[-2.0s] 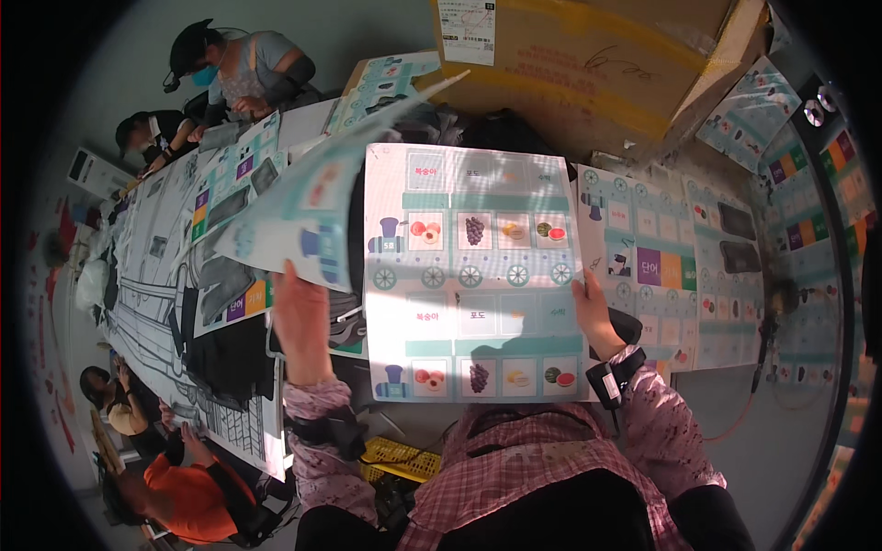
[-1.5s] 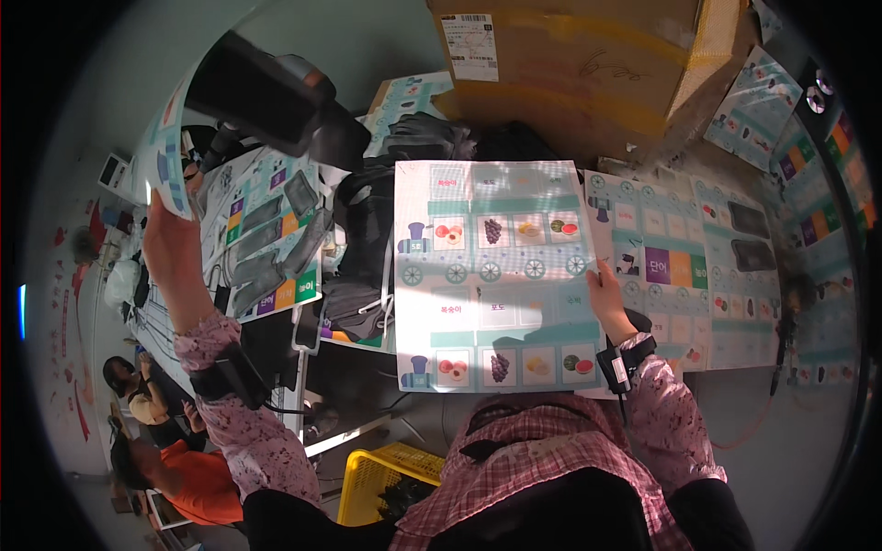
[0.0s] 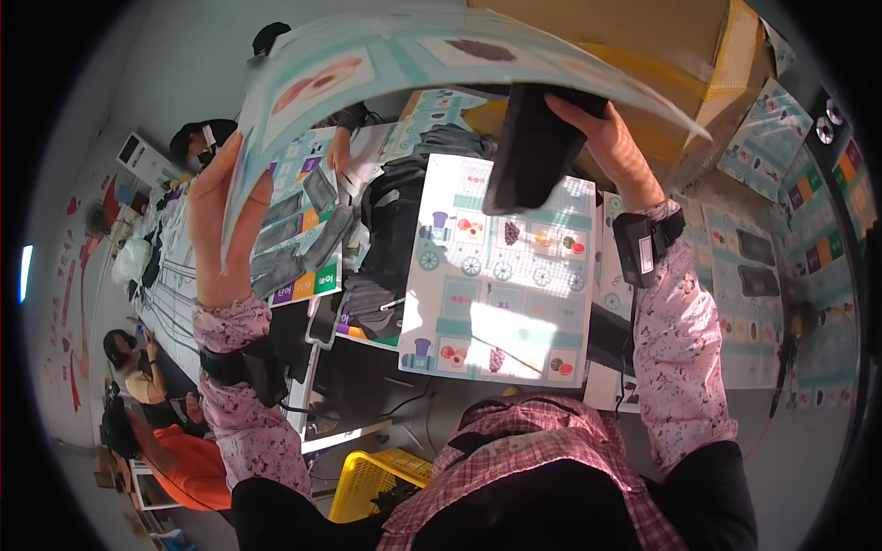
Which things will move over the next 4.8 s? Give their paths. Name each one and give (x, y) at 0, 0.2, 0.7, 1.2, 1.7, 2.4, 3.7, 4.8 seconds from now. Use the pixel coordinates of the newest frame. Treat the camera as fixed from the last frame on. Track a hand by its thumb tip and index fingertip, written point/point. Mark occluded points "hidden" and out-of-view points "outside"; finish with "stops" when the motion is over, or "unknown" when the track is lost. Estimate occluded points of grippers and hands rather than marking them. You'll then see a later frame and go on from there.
fruit train poster sheet: (413, 62) (451, 80) (466, 60) (514, 126) (479, 217) (505, 224) stops
bunch of black fabric pieces with gray edges: (533, 145) (480, 178) (517, 201) (527, 241) (701, 326) (680, 329) (669, 303) (669, 303)
left hand: (225, 145)/(248, 122) (220, 154)/(252, 119) (241, 143)/(271, 104) (316, 118)/(349, 85) (368, 264)/(368, 245) (685, 317)/(679, 315) (731, 304)/(726, 310) (742, 287)/(733, 299)
right hand: (558, 103)/(548, 81) (531, 138)/(534, 107) (602, 172)/(572, 161) (598, 203)/(600, 175) (714, 300)/(710, 302) (731, 314)/(720, 303) (744, 295)/(738, 301) (750, 298)/(746, 305)

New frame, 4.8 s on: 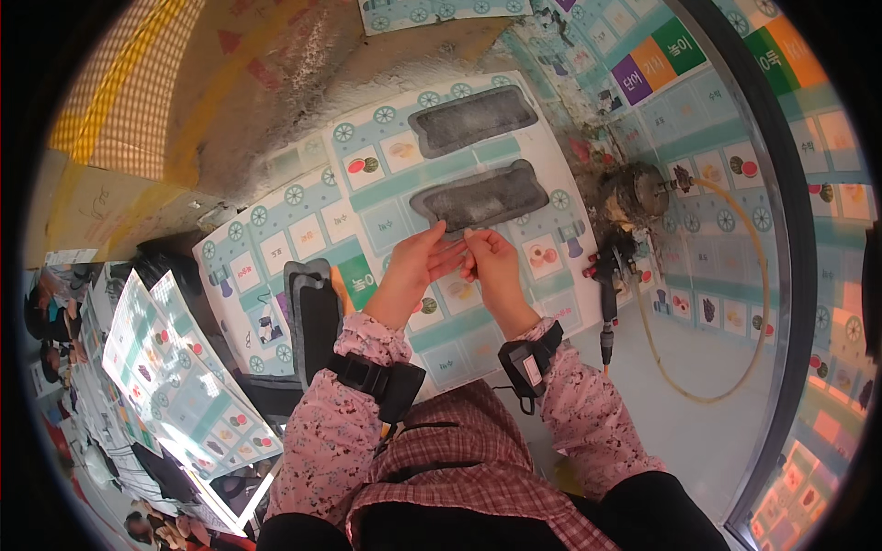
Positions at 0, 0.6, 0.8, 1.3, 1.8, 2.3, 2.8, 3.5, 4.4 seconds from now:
gray glue-coated fabric piece: (480, 197) (310, 192) (222, 241) (202, 281) (205, 281) (194, 293) (168, 417) (183, 419) (176, 542)
gray glue-coated fabric piece: (473, 120) (473, 120) (473, 120) (473, 123) (470, 121) (469, 116) (471, 110) hidden (132, 465)
left hand: (440, 225)/(451, 233) (250, 277)/(257, 250) (178, 343)/(185, 311) (171, 370)/(177, 344) (168, 367)/(175, 337) (162, 384)/(166, 355) (168, 463)/(170, 431) (187, 484)/(193, 449) outside
right hand: (470, 231)/(469, 242) (554, 132)/(553, 127) (543, 131)/(542, 121) (546, 120)/(542, 116) (550, 131)/(541, 121) (546, 110)/(537, 101) (537, 58)/(526, 47) outside unknown

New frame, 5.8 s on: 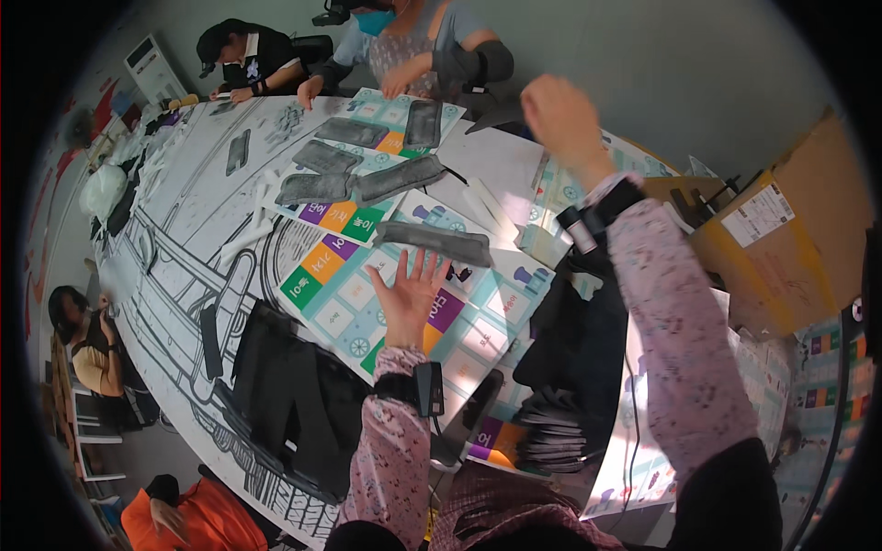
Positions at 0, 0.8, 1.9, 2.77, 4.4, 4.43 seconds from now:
fruit train poster sheet: (648, 413) (648, 413) (684, 421) (793, 456) (818, 467) (818, 467)
fruit train poster sheet: (764, 390) (764, 390) (764, 390) (776, 412) (757, 431) (757, 431)
gray glue-coated fabric piece: (502, 117) (487, 177) (487, 177) hidden hidden hidden
left hand: (368, 266)/(411, 247) (595, 439)/(591, 410) (608, 393)/(619, 367) (666, 479)/(696, 446) (686, 408)/(683, 401) (689, 409)/(688, 402)
right hand: (533, 110)/(533, 101) (737, 393)/(740, 390) (689, 456)/(692, 442) (788, 438)/(775, 430) (815, 480)/(808, 478) (807, 468)/(798, 464)

